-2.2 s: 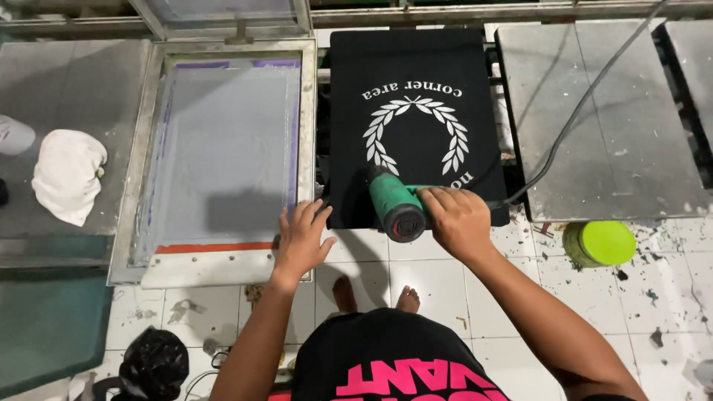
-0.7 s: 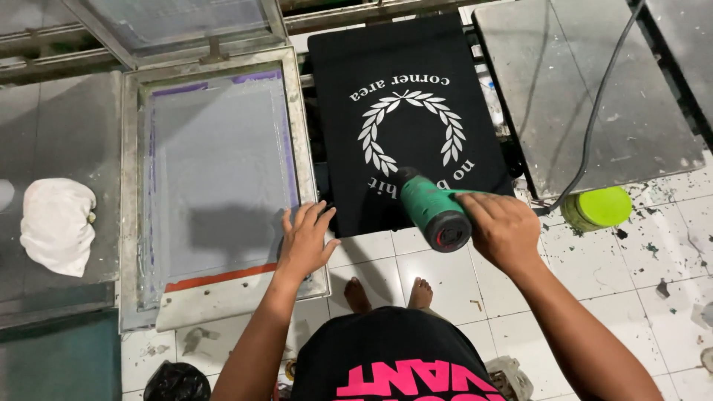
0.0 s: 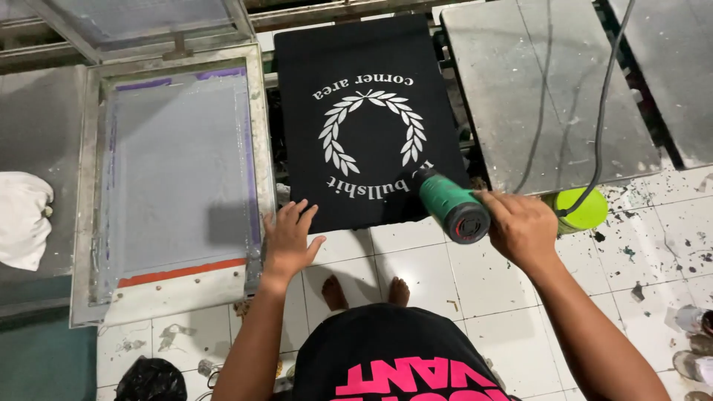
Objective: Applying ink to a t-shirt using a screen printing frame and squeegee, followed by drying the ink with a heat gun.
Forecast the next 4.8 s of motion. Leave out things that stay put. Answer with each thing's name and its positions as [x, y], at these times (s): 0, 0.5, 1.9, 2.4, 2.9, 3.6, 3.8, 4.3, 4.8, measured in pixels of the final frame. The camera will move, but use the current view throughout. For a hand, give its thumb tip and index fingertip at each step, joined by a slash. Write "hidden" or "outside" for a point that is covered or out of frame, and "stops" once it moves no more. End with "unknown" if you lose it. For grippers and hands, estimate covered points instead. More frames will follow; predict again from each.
green heat gun: [451, 206] [481, 206] [417, 225] [354, 226] [350, 218] [348, 212] [347, 200] [354, 190] [358, 173]
left hand: [322, 237]/[315, 209] [331, 241]/[315, 215] [303, 239]/[298, 232] [285, 251]/[276, 230] [271, 251]/[266, 224] [267, 232]/[265, 212] [269, 226]/[268, 203] [264, 217]/[262, 189] [291, 151]/[281, 120]
right hand: [491, 210]/[479, 194] [521, 211]/[510, 195] [451, 217]/[439, 209] [387, 220]/[376, 208] [384, 214]/[373, 202] [382, 212]/[370, 196] [381, 203]/[370, 187] [390, 195]/[377, 179] [392, 173]/[381, 157]

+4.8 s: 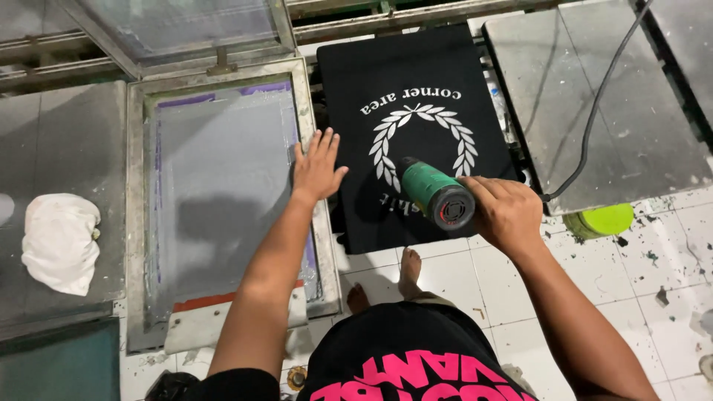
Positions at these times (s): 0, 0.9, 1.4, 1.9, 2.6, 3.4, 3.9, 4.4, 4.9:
green heat gun: [437, 195] [477, 120] [472, 99] [491, 77] [482, 71] [416, 88] [420, 111] [428, 152] [424, 180]
left hand: [346, 168]/[337, 136] [338, 141]/[332, 114] [339, 119]/[335, 94] [342, 120]/[334, 91] [371, 194]/[351, 162] [373, 244]/[359, 216] [362, 249]/[352, 222] [355, 271]/[349, 244] [353, 281]/[348, 250]
right hand: [473, 195]/[463, 179] [516, 125]/[504, 103] [506, 108]/[499, 90] [502, 104]/[521, 87] [492, 96]/[506, 72] [438, 106]/[439, 76] [441, 134]/[447, 102] [450, 178]/[457, 150] [450, 202]/[451, 173]

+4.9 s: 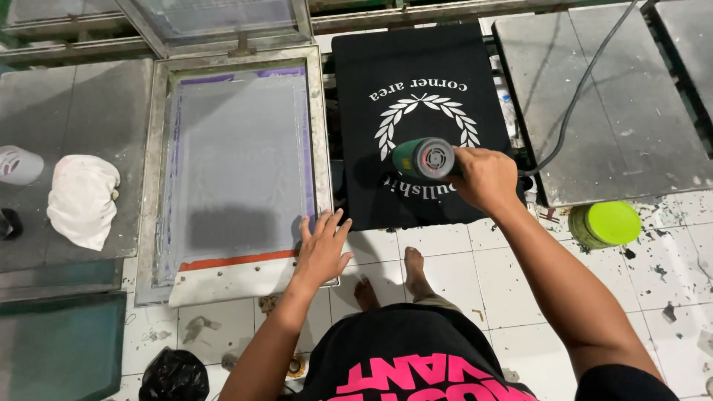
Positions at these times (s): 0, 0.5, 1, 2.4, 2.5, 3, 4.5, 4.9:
green heat gun: [426, 159] [433, 174] [494, 174] [525, 149] [525, 139] [522, 143] [494, 200] [445, 190]
left hand: [351, 254]/[349, 224] [356, 249]/[352, 219] [367, 239]/[358, 213] [385, 240]/[375, 218] [382, 239]/[373, 214] [371, 235]/[365, 207] [349, 239]/[345, 214] [342, 244]/[336, 219]
right hand: [449, 181]/[451, 152] [461, 190]/[459, 165] [528, 185]/[523, 165] [546, 169]/[560, 156] [543, 164]/[559, 152] [535, 168]/[555, 157] [522, 216]/[524, 194] [473, 206]/[471, 178]

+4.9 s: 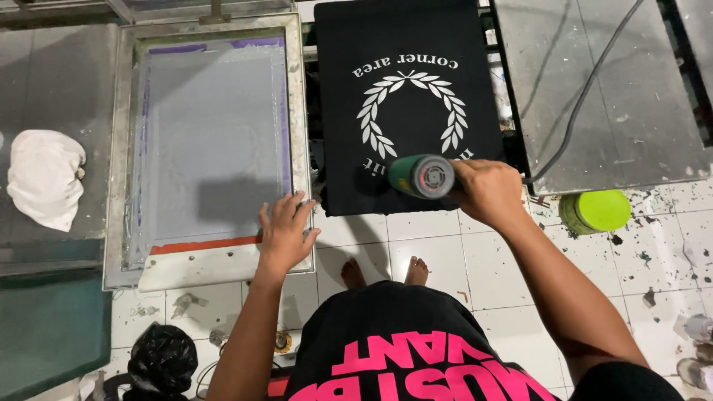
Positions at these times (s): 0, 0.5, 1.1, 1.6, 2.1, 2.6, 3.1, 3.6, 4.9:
green heat gun: [423, 177] [400, 166] [417, 153] [409, 156] [447, 183] [509, 165] [511, 113] [504, 82] [501, 84]
left hand: [318, 229]/[312, 203] [321, 230]/[315, 202] [318, 223]/[315, 195] [315, 225]/[312, 197] [330, 223]/[331, 195] [351, 215]/[353, 188] [375, 197]/[368, 163] [394, 200]/[378, 166] [378, 182]/[369, 147]
right hand: [452, 195]/[450, 165] [430, 184]/[427, 155] [445, 175]/[445, 149] [440, 176]/[437, 148] [477, 201]/[474, 173] [531, 183]/[540, 169] [537, 128]/[544, 114] [532, 105]/[537, 76] [530, 106]/[534, 79]

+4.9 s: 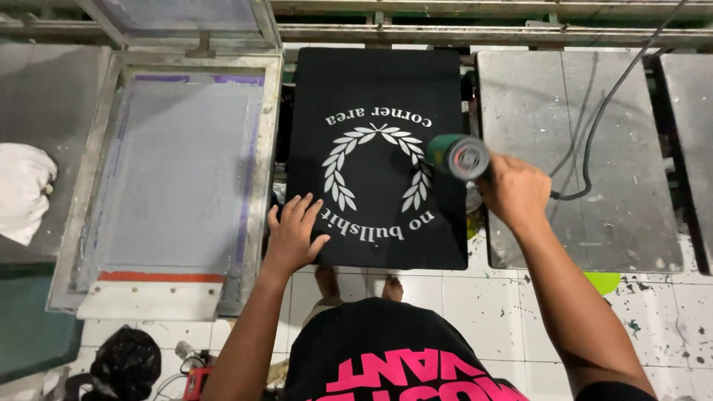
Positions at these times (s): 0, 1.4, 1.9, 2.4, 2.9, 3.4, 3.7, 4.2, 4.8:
green heat gun: [458, 157] [376, 94] [418, 95] [431, 124] [466, 146] [465, 136] [422, 156] [375, 160] [446, 122]
left hand: [327, 238]/[320, 202] [296, 230]/[295, 197] [312, 236]/[308, 203] [323, 250]/[313, 218] [335, 258]/[323, 224] [318, 244]/[311, 211] [298, 246]/[290, 214] [270, 252]/[265, 220] [310, 235]/[309, 201]
right hand: [485, 184]/[489, 159] [390, 128]/[406, 96] [431, 133]/[450, 111] [447, 157]/[464, 130] [482, 179]/[508, 160] [487, 161]/[506, 164] [442, 181]/[458, 177] [406, 188]/[409, 163] [464, 158]/[482, 133]

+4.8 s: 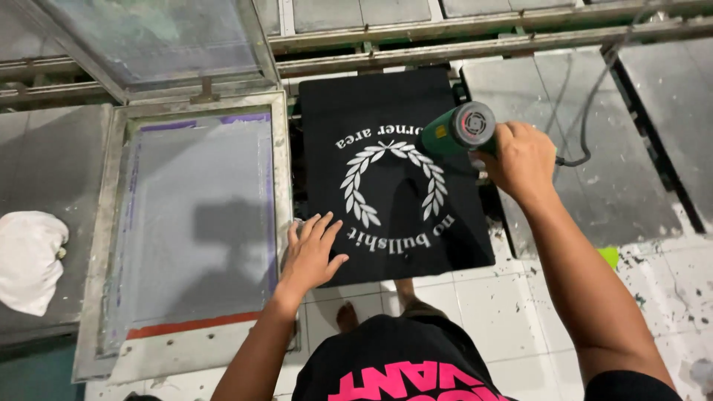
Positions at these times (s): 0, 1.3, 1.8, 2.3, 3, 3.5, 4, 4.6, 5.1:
green heat gun: [460, 130] [458, 17] [450, 30] [453, 31] [453, 27] [455, 24] [461, 26] [461, 26] hidden
left hand: [345, 257]/[339, 224] [382, 204]/[364, 179] [372, 210]/[351, 188] [371, 207]/[353, 186] [373, 206]/[354, 186] [373, 220]/[353, 198] [370, 229]/[351, 203] [347, 280]/[340, 251] [347, 309]/[352, 274]
right hand: [481, 160]/[497, 136] [467, 25]/[477, 13] [460, 42]/[466, 28] [468, 42]/[471, 27] [470, 43]/[473, 18] [475, 37]/[478, 6] [481, 36]/[490, 7] [459, 215]/[473, 183] [443, 284]/[463, 251]

